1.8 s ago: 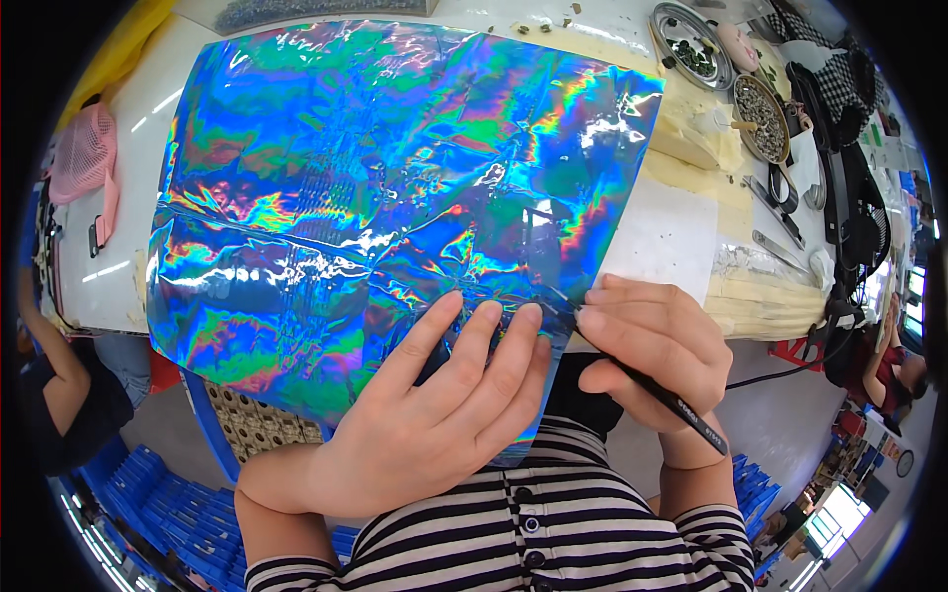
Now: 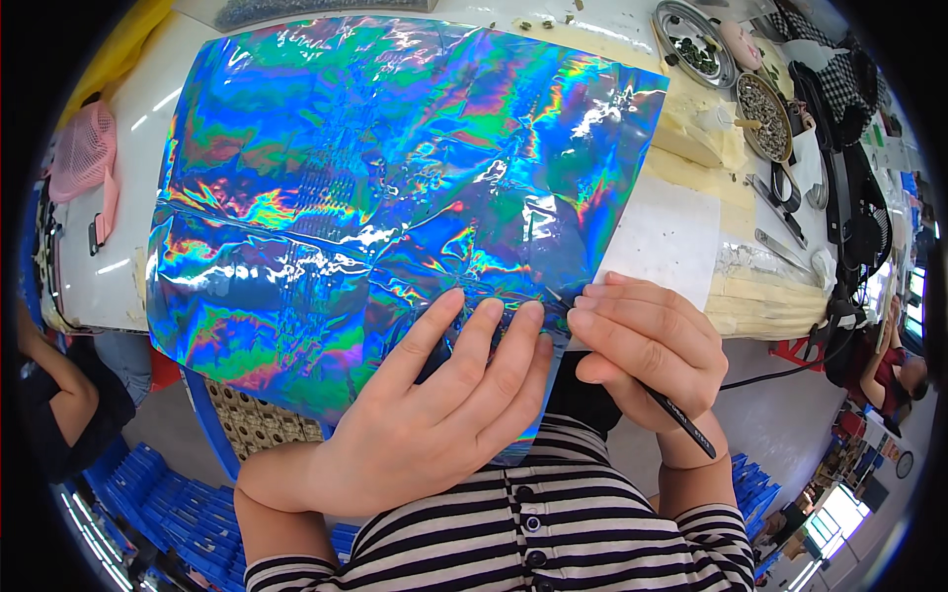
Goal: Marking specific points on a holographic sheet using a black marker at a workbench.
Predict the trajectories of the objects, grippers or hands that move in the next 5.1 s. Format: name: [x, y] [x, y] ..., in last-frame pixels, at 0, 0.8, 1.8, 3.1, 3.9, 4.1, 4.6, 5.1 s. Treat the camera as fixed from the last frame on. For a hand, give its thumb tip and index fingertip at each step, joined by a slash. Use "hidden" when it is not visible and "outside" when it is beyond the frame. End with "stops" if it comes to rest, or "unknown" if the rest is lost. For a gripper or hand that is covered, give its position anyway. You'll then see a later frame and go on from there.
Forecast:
black tweezers: [637, 379] [637, 378] hidden [639, 378] [658, 373] [751, 390] [752, 306] [742, 294]

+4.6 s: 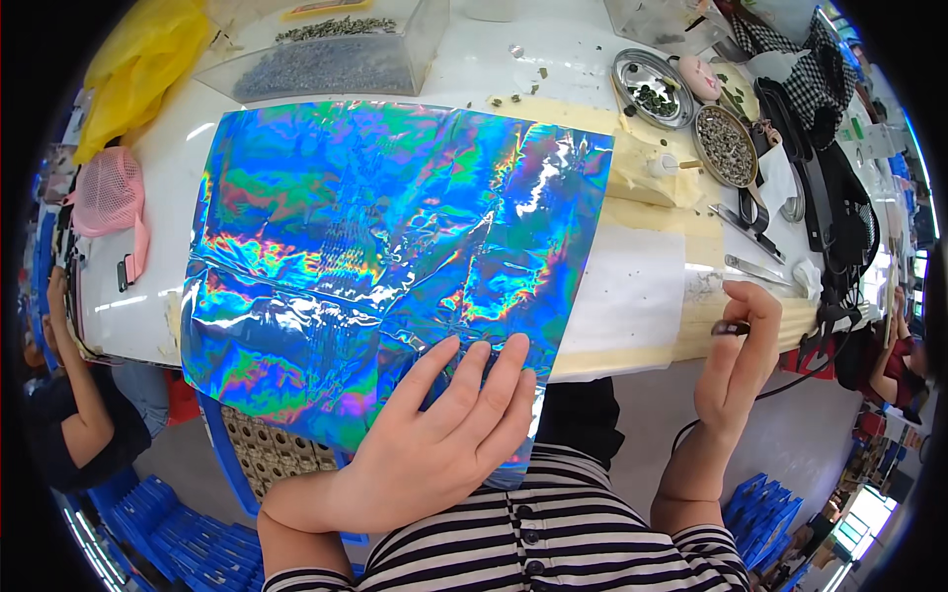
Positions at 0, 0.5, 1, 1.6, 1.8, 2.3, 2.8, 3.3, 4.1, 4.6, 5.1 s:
blue holographic sheet: [394, 275] [389, 280] [388, 282] [368, 287] [378, 293] [384, 292] [387, 293] [384, 293] [387, 295] [406, 321] [415, 318]
black tweezers: [726, 327] [718, 318] [696, 354] [610, 384] [607, 415] [606, 423] [623, 464] [582, 435] [587, 431] [568, 459] [596, 447]
left hand: [480, 438]/[514, 378] [483, 445]/[515, 396] [481, 459]/[513, 413] [489, 502]/[460, 371] [484, 456]/[449, 352] [488, 463]/[453, 366] [490, 463]/[456, 358] [503, 461]/[471, 363] [508, 520]/[511, 433] [525, 448]/[513, 342] [531, 449]/[513, 346]
right hand: [716, 329]/[730, 286] [690, 306]/[715, 294] [676, 311]/[676, 298] [571, 340]/[573, 299] [574, 369]/[578, 335] [574, 380]/[577, 354] [565, 442]/[593, 425] [529, 425]/[548, 437] [527, 425]/[537, 451] [524, 459]/[517, 450] [601, 463]/[591, 437]

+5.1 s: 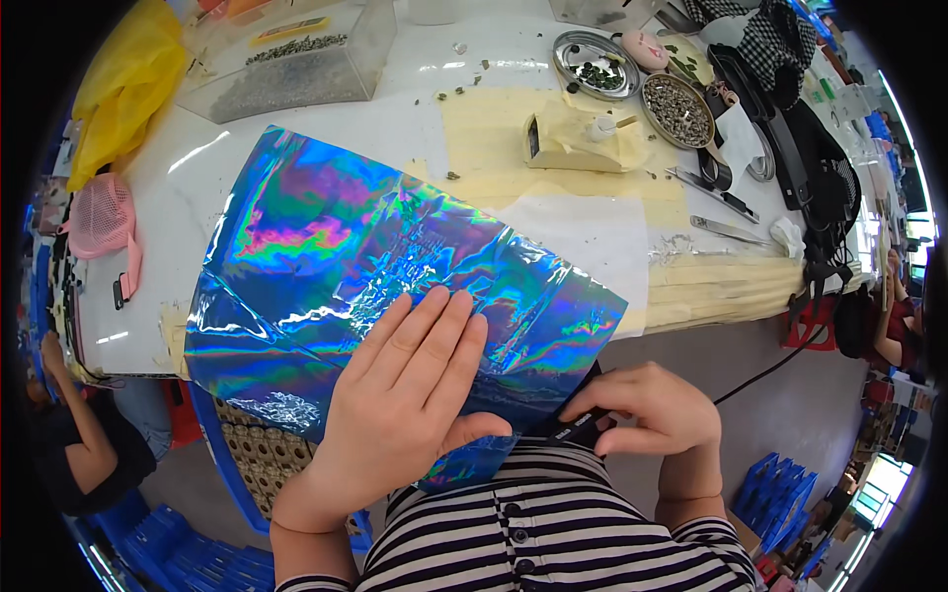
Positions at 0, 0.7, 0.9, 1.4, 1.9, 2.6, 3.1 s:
blue holographic sheet: [385, 303] [394, 295] [400, 290] [403, 290] [341, 273] [281, 260] [285, 264]
black tweezers: [581, 425] [703, 250] stops
craft knife with black handle and silver tip: [717, 194] [717, 194] [717, 194] [718, 196] [772, 231] [613, 293] [517, 244]
left hand: [510, 428]/[482, 324] [530, 412]/[520, 318] [533, 416]/[519, 315] [546, 403]/[542, 321] [438, 412]/[478, 339] [372, 392]/[394, 336] [406, 389]/[427, 333]
right hand: [588, 441]/[577, 417] [722, 249]/[721, 223] [749, 220]/[747, 198] [737, 208]/[740, 196] [773, 234]/[765, 224] [618, 300]/[590, 268] [511, 302]/[480, 272]

